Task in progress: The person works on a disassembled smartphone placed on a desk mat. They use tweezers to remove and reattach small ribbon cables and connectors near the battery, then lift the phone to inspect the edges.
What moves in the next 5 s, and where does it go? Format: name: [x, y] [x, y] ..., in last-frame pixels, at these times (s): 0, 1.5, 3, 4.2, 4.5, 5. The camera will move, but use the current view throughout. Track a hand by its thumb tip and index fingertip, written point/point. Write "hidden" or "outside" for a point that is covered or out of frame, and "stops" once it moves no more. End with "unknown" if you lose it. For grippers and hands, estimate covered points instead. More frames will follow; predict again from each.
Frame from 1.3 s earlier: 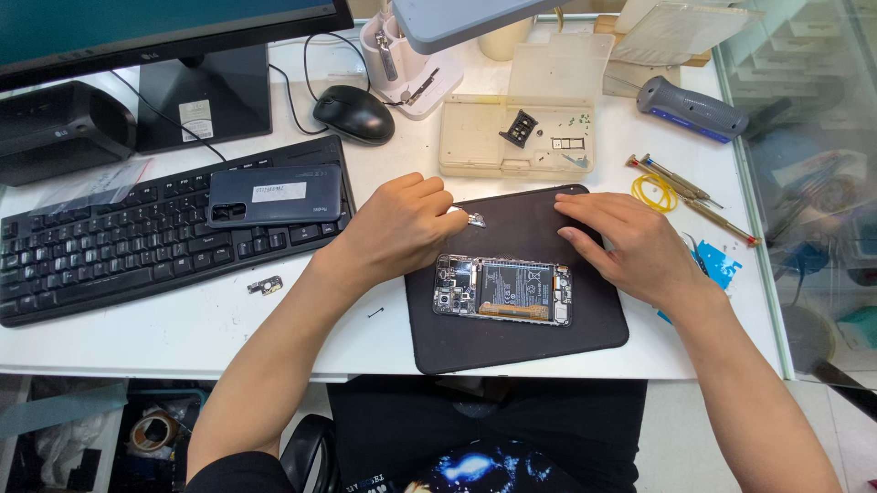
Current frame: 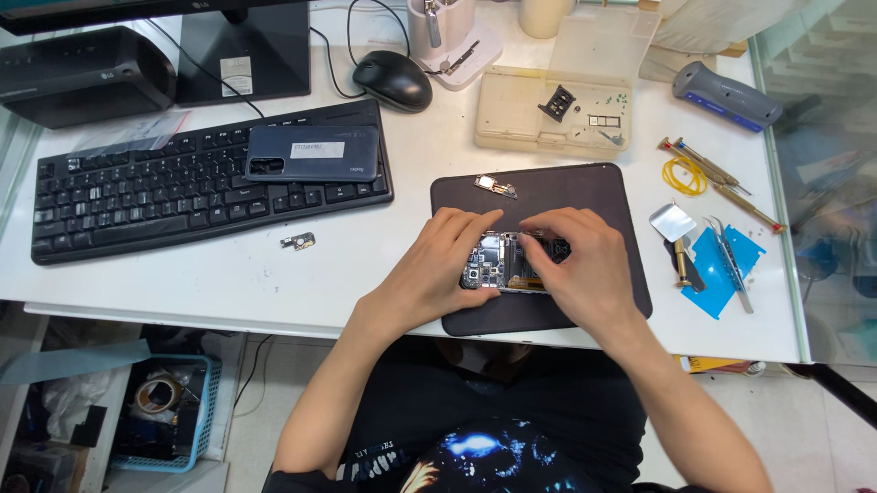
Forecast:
opened smartphone with exposed battery: [518, 263] [534, 257] [532, 240] [519, 236] stops
left hand: [489, 299]/[497, 213] [507, 302]/[501, 219] [493, 280]/[486, 225] [504, 303]/[500, 254] stops
right hand: [525, 241]/[527, 227] [512, 247]/[517, 239] [533, 300]/[584, 244] [552, 303]/[536, 278] stops

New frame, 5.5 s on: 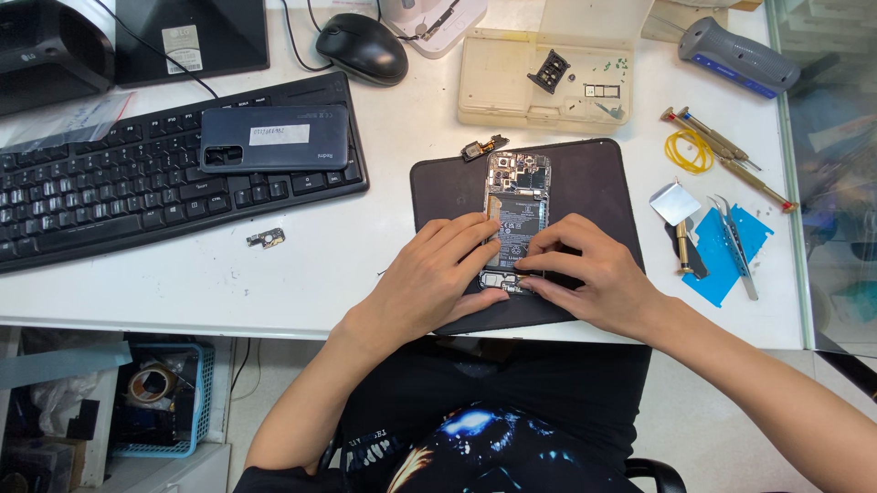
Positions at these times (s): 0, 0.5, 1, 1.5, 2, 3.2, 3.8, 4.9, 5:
curved metal tweezers: [736, 245] [736, 245] [736, 245] [736, 245] [736, 245] [729, 246] [596, 298] [573, 297] [575, 296]
left hand: [502, 298]/[497, 244] [501, 300]/[497, 254] [509, 300]/[504, 285] [508, 301]/[506, 281] [511, 304]/[505, 284] [505, 301]/[502, 283] [509, 305]/[519, 287] stops
right hand: [527, 288]/[521, 266] [528, 278]/[523, 261] [526, 282]/[523, 263] [549, 300]/[543, 281] [560, 311]/[539, 288] [709, 243]/[727, 230] [599, 306]/[600, 289] [576, 310]/[554, 283] [579, 309]/[558, 280]

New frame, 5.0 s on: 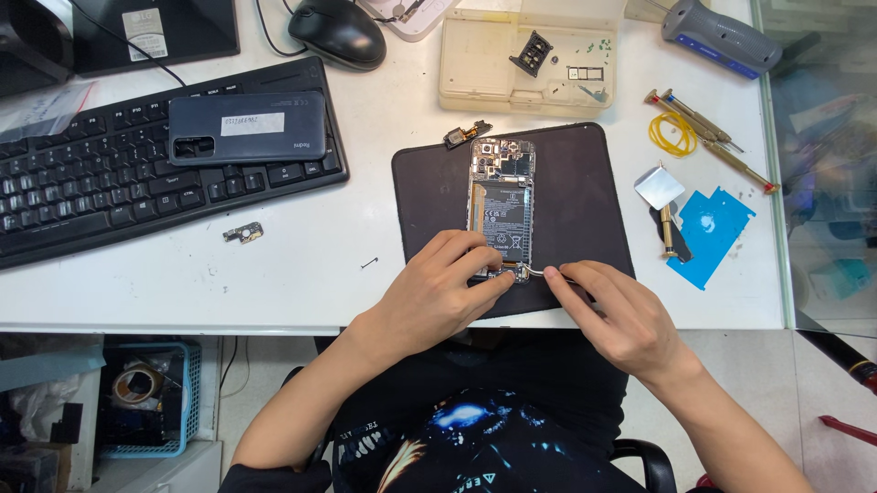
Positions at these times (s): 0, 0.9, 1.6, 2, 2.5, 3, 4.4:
curved metal tweezers: [570, 282] [598, 284] [553, 303] [536, 296] [532, 294] [529, 293] [553, 289]
left hand: [503, 296]/[510, 276] [498, 290]/[494, 273] [496, 290]/[493, 273] [497, 290]/[492, 274] [492, 290]/[488, 281] [494, 289]/[486, 283] [495, 289]/[493, 272]
right hand: [574, 294]/[553, 266] [585, 285]/[590, 257] [532, 295]/[545, 270] [523, 287]/[534, 264] [521, 287]/[533, 267] [517, 289]/[530, 267] [531, 274]/[533, 258]

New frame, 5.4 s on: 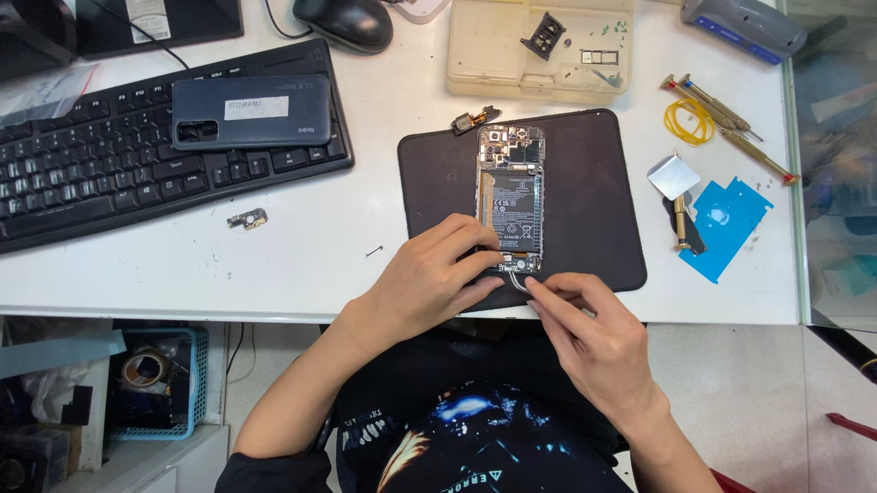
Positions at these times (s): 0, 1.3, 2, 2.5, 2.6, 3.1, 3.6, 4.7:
curved metal tweezers: [545, 299] [546, 300] [544, 297] [546, 299] [570, 299] [559, 254] [561, 256] [572, 297]
right hand: [534, 308]/[528, 278] [532, 304]/[535, 279] [527, 299]/[533, 276] [536, 304]/[543, 284] [551, 299]/[554, 282] [523, 256]/[529, 237] [530, 259]/[536, 236] [566, 307]/[561, 278]

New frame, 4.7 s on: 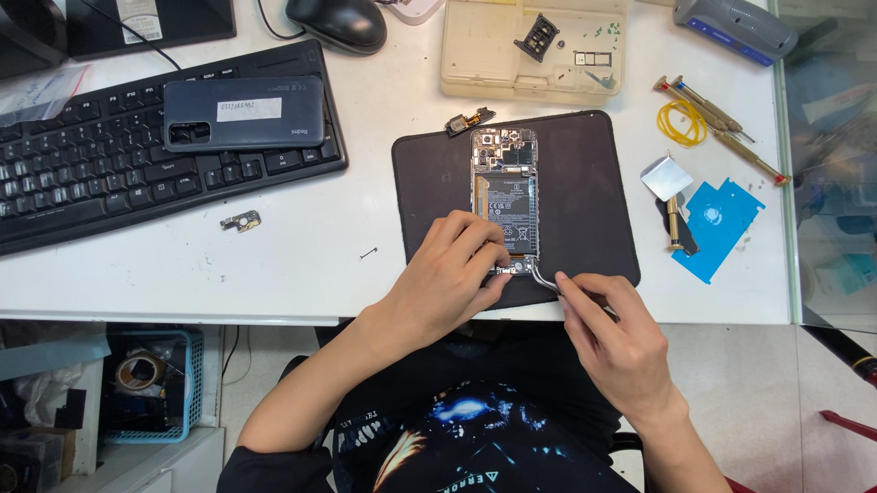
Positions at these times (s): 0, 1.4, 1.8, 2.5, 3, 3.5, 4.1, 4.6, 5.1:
opened smartphone with exposed battery: [504, 201] [502, 202] [502, 202] [501, 201] [501, 202] [500, 204] [498, 205] [495, 201] [485, 240]
curved metal tweezers: [570, 294] [567, 296] [569, 297] [566, 298] [544, 298] [558, 267] [555, 274] [575, 276] [574, 231]
small dark charging circuit board: [519, 266] [519, 266] [519, 266] [519, 266] [519, 266] [519, 266] [519, 266] [515, 264] [551, 252]
left hand: [505, 282]/[500, 263] [513, 283]/[516, 256] [517, 282]/[516, 253] [488, 287]/[482, 262] [483, 285]/[485, 266] [484, 286]/[487, 265] [485, 285]/[487, 269] [459, 277]/[469, 226] [548, 294]/[530, 268]
right hand: [564, 304]/[558, 275] [558, 303]/[553, 274] [558, 303]/[555, 274] [554, 305]/[553, 278] [538, 304]/[534, 277] [548, 279]/[533, 251] [554, 279]/[537, 251] [556, 271]/[562, 239] [559, 240]/[549, 210]

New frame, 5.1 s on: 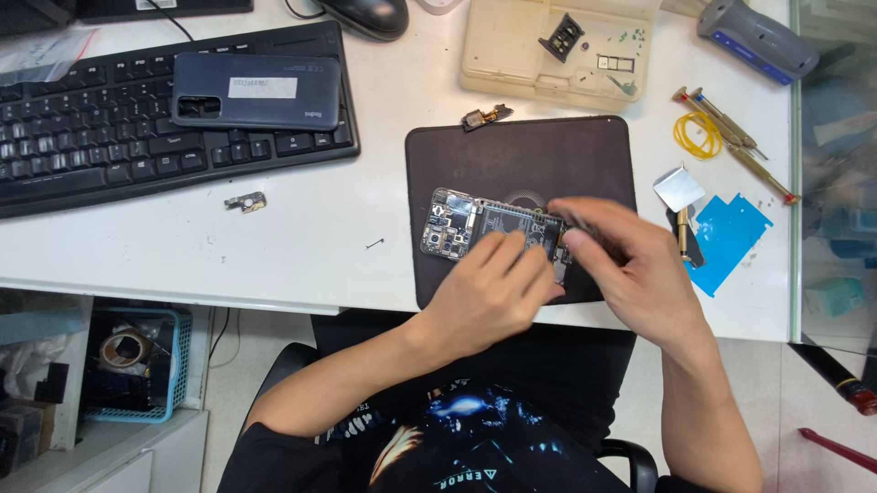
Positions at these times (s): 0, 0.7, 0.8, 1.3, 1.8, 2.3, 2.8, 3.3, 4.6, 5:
opened smartphone with exposed battery: [497, 236] [496, 240] [495, 240] [493, 240] [492, 242] [489, 243] [492, 242] [491, 243] [509, 219] [512, 212]
curved metal tweezers: [589, 231] [611, 275] [616, 280] [602, 281] [602, 283] [599, 282] [601, 279] [601, 272] [640, 221] [588, 267]
small dark charging circuit board: [563, 251] [557, 235] [557, 235] [557, 235] [557, 235] [557, 235] [557, 235] [557, 235] [604, 213] [608, 217]
left hand: [558, 294]/[541, 266] [537, 283]/[543, 229] [536, 284]/[541, 237] [537, 285]/[538, 237] [537, 286]/[538, 238] [536, 287]/[538, 237] [536, 286]/[540, 238] [537, 288]/[539, 238] [525, 305]/[555, 250] [533, 327]/[476, 243]
right hand: [573, 240]/[564, 208] [615, 279]/[607, 250] [609, 282]/[609, 252] [595, 287]/[593, 264] [592, 293]/[590, 264] [596, 287]/[593, 265] [591, 287]/[590, 264] [589, 277]/[590, 251] [621, 212]/[626, 199] [570, 264]/[571, 242]

